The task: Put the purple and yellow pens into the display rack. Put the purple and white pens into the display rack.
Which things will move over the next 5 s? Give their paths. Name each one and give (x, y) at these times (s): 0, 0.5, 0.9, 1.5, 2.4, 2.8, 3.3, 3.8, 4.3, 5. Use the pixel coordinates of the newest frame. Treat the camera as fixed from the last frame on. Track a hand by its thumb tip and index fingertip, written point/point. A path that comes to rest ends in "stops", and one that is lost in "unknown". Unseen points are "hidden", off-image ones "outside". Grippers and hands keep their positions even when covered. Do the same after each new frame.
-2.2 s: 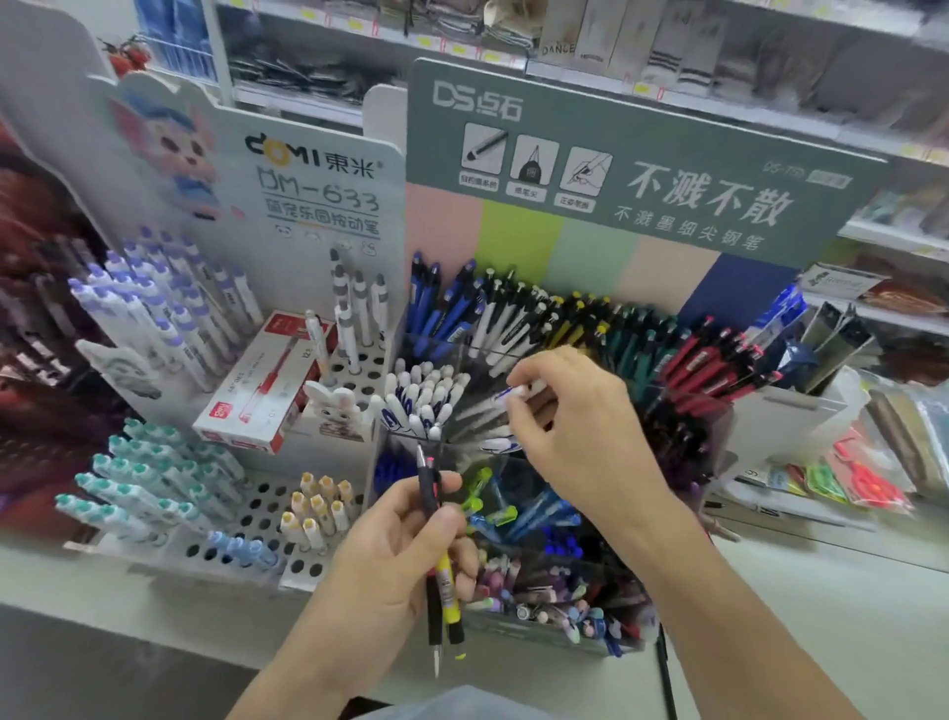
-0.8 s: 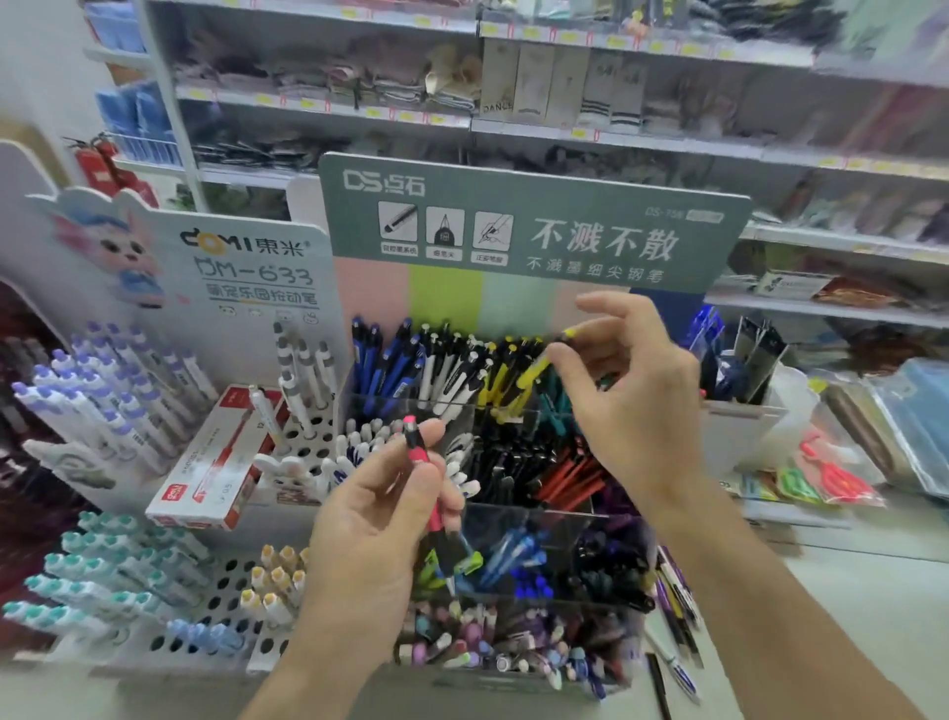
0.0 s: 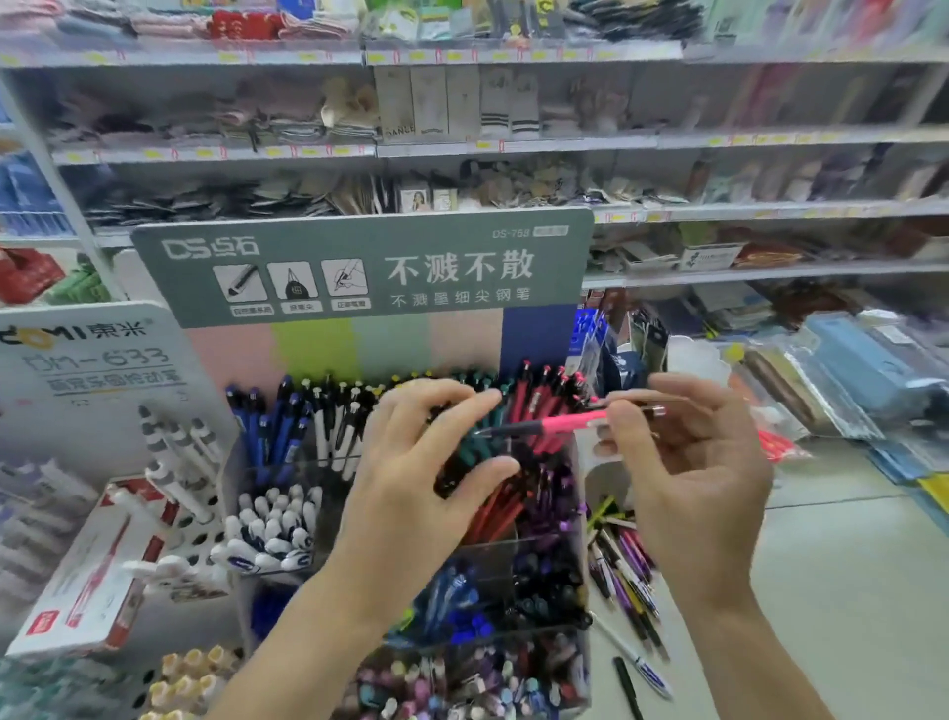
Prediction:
pink pen with black grip: (568, 422) (543, 397) hidden hidden hidden hidden hidden hidden hidden hidden
bunch of assorted pens: (624, 572) (624, 572) (624, 572) (624, 572) (628, 564) (620, 563) (635, 591) (655, 615) (675, 621) (748, 704)
yellow pen with black grip: hidden hidden hidden hidden hidden hidden (676, 540) (714, 543) stops
left hand: (506, 458)/(485, 395) (467, 412)/(461, 369) (484, 402)/(466, 371) (690, 513)/(690, 519) (617, 636)/(615, 646) (604, 573)/(571, 572) (616, 579)/(609, 591) (635, 592)/(636, 608) (679, 623)/(667, 621) outside
right hand: (611, 411)/(639, 390) (547, 410)/(560, 352) (534, 418)/(545, 352) (694, 498)/(699, 488) (612, 552)/(637, 518) (621, 567)/(629, 537) (636, 594)/(619, 577) (659, 624)/(645, 607) (689, 609)/(678, 616) (700, 641)/(702, 588)

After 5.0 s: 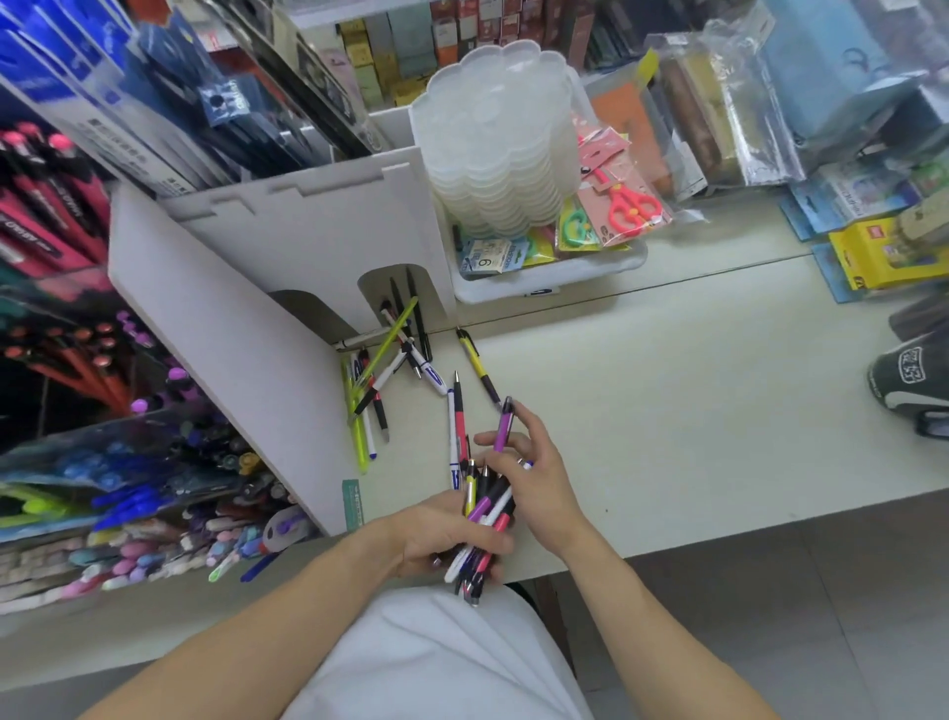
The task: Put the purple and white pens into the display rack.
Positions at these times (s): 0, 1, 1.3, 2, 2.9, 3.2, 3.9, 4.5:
bunch of assorted pens: (482, 527) (446, 488) (446, 476) (452, 500) (447, 480) (458, 514) (452, 519) (443, 513)
purple pens with black grips: hidden hidden hidden hidden (449, 481) (462, 515) (457, 515) (455, 503)
left hand: (509, 554)/(509, 527) (479, 444)/(488, 465) (459, 435)/(478, 450) (482, 481)/(495, 481) (480, 452)/(488, 466) (494, 486)/(495, 488) (491, 504)/(487, 493) (466, 455)/(488, 479)
right hand: (484, 456)/(503, 401) (513, 454)/(536, 457) (451, 509)/(468, 495) (479, 431)/(483, 433) (474, 469)/(472, 456) (454, 446)/(461, 414) (462, 444)/(461, 434) (475, 437)/(474, 428)

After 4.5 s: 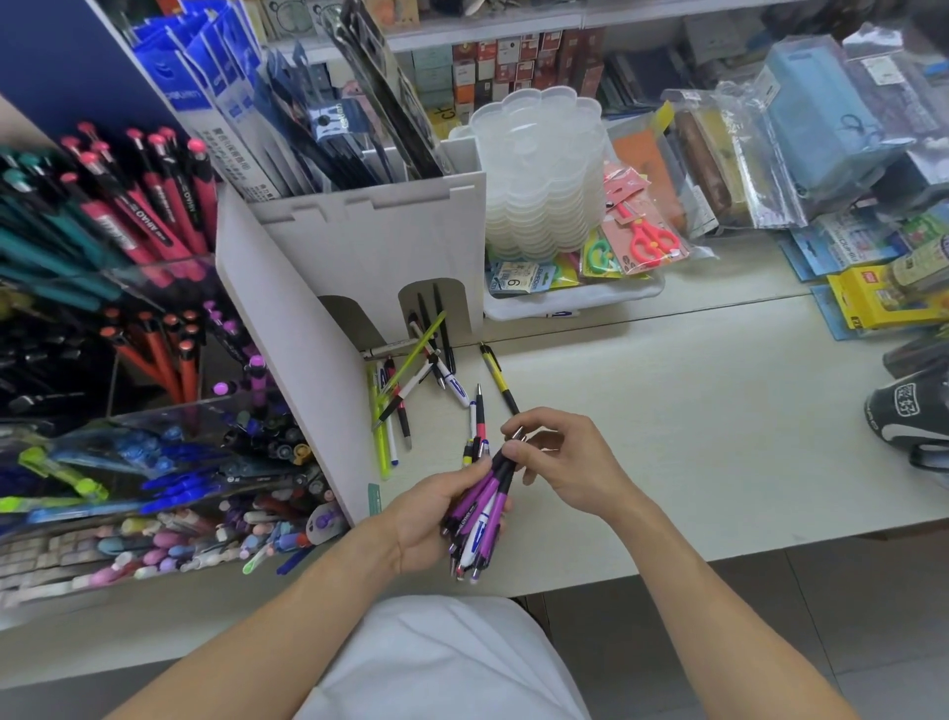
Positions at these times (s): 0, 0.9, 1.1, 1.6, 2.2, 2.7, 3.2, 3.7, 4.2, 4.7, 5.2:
bunch of assorted pens: (474, 517) (458, 479) (451, 467) (438, 439) (261, 535) outside outside (0, 505) (9, 507) (21, 521) (20, 557)
purple pens with black grips: (483, 508) (556, 411) (528, 398) (467, 430) (308, 544) outside (37, 483) (177, 353) (156, 374) (156, 374) (175, 373)
pair of white pens with blue markings: hidden (465, 483) (454, 472) (434, 444) (256, 527) outside outside (11, 525) (17, 527) (28, 543) (28, 575)
pink pen with black grip: hidden hidden hidden (412, 415) (254, 483) outside outside outside outside (6, 512) (1, 539)
left hand: (496, 462)/(514, 487) (483, 441)/(488, 452) (489, 428)/(482, 444) (464, 397)/(484, 405) (326, 498)/(360, 532) outside outside (36, 448)/(72, 456) (40, 448)/(72, 473) (50, 475)/(82, 495) (49, 504)/(84, 535)
right hand: (505, 445)/(505, 436) (606, 398)/(598, 397) (584, 413)/(577, 412) (491, 434)/(499, 453) (301, 438)/(332, 435) outside/(28, 387) (41, 460)/(37, 468) (175, 354)/(154, 348) (186, 422)/(192, 334) (230, 401)/(207, 325) (188, 368)/(193, 341)

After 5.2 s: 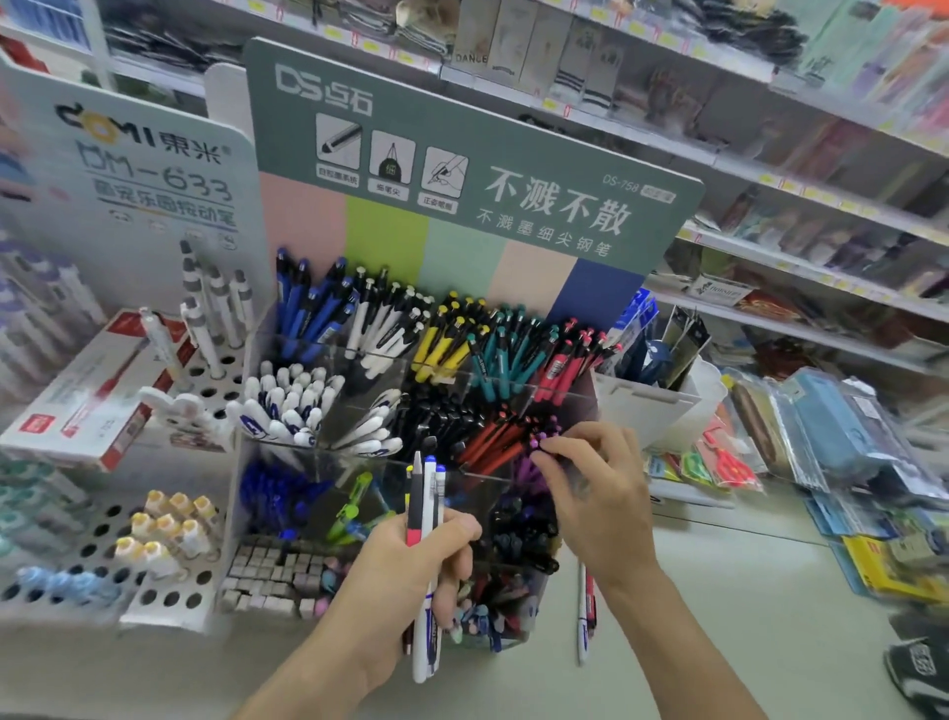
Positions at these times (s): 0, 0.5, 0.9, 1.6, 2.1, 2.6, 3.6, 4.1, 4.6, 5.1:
bunch of assorted pens: (424, 552) (441, 576) (453, 602) (484, 620) (469, 628) (464, 610) (397, 530) (372, 530) (311, 524) (258, 509)
purple pens with black grips: (537, 457) (542, 459) (556, 449) stops
pair of white pens with blue markings: (427, 569) (443, 587) (455, 614) (494, 633) (478, 638) (484, 642) (450, 486) (433, 547) (366, 556) (396, 481)
yellow pen with black grip: hidden hidden (452, 560) hidden hidden (468, 567) (386, 495) (376, 520) (314, 516) (260, 494)
pink pen with black grip: (414, 534) (424, 553) (439, 577) (466, 622) (453, 632) (450, 597) (377, 518) (353, 532) (289, 530) (242, 511)
left hand: (472, 519)/(468, 550) (490, 525)/(482, 545) (495, 562)/(527, 566) (501, 530)/(546, 601) (494, 558)/(520, 583) (517, 580)/(518, 575) (440, 476)/(467, 492) (447, 532)/(440, 555) (375, 516)/(370, 542) (318, 469)/(336, 489)
right hand: (538, 456)/(549, 440) (530, 463)/(551, 432) (510, 500)/(513, 483) (513, 541)/(512, 517) (490, 551)/(494, 536) (501, 553)/(496, 537) (499, 604)/(501, 585) (448, 488)/(433, 466) (404, 485)/(394, 474) (436, 478)/(436, 462)

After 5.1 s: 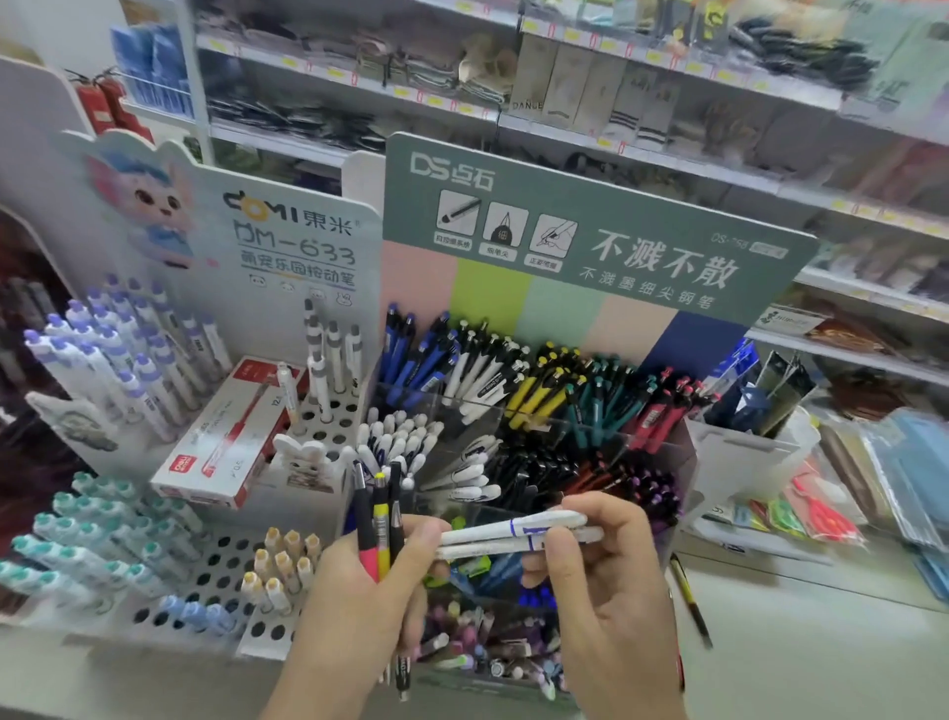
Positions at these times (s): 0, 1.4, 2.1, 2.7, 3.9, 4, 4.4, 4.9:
bunch of assorted pens: (381, 557) (403, 604) (564, 584) (522, 577) (451, 574) (454, 569) (456, 564) (498, 586)
pair of white pens with blue markings: (512, 536) (482, 490) hidden hidden hidden hidden hidden hidden
white pen with black grip: hidden (429, 603) (591, 599) (680, 566) (472, 374) (477, 377) (483, 384) hidden
yellow pen with black grip: (383, 542) (391, 565) (578, 564) (532, 552) (452, 532) (452, 530) (458, 534) (559, 564)
pink pen with black grip: (368, 558) (377, 604) (557, 610) (512, 589) (446, 602) (444, 592) (451, 595) (492, 610)
black pen: hidden hidden hidden hidden (465, 553) (471, 564) (465, 517) (512, 548)
left hand: (434, 520)/(448, 539) (416, 544)/(436, 532) (592, 566)/(597, 564) (540, 538)/(556, 572) (497, 559)/(511, 510) (489, 564)/(510, 510) (474, 525)/(510, 505) (516, 544)/(547, 528)
right hand: (555, 536)/(558, 521) (500, 522)/(495, 529) (606, 649)/(613, 627) (729, 596)/(723, 572) (465, 351)/(494, 328) (477, 349)/(501, 347) (483, 556)/(494, 535) (561, 519)/(566, 491)

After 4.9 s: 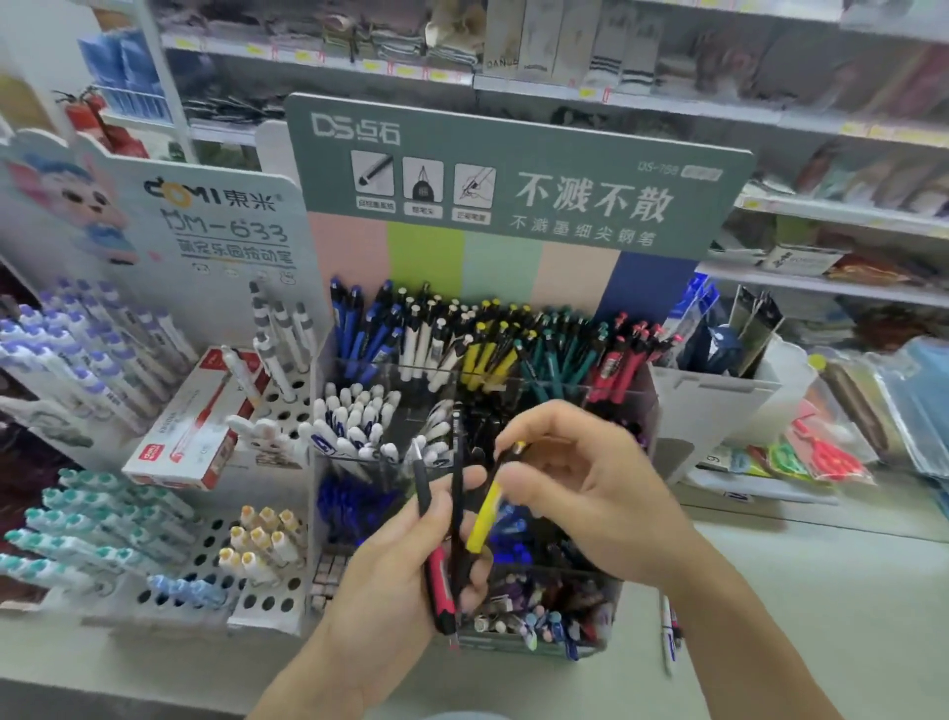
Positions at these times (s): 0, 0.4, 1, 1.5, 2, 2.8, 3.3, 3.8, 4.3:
bunch of assorted pens: (443, 542) (416, 535) (366, 466) hidden hidden hidden hidden hidden hidden
yellow pen with black grip: (486, 514) (521, 344) (508, 341) hidden hidden hidden hidden hidden hidden
pink pen with black grip: (437, 564) (421, 558) (451, 488) (738, 328) (625, 355) hidden hidden hidden hidden
black pen: (457, 505) (401, 489) (366, 466) (460, 291) (498, 299) (595, 388) (572, 425) (524, 434) (492, 439)
left hand: (458, 500)/(495, 483) (390, 475)/(421, 512) (412, 454)/(445, 443) (533, 317)/(527, 296) (490, 306)/(482, 286) (560, 413)/(602, 392) (520, 472)/(503, 407) (501, 468)/(483, 407) (489, 468)/(492, 415)
right hand: (498, 471)/(501, 443) (543, 324)/(546, 301) (466, 525)/(483, 474) (769, 317)/(826, 292) (584, 372)/(630, 300) (633, 366)/(652, 331) (598, 411)/(634, 376) (540, 434)/(560, 406) (501, 479)/(507, 426)

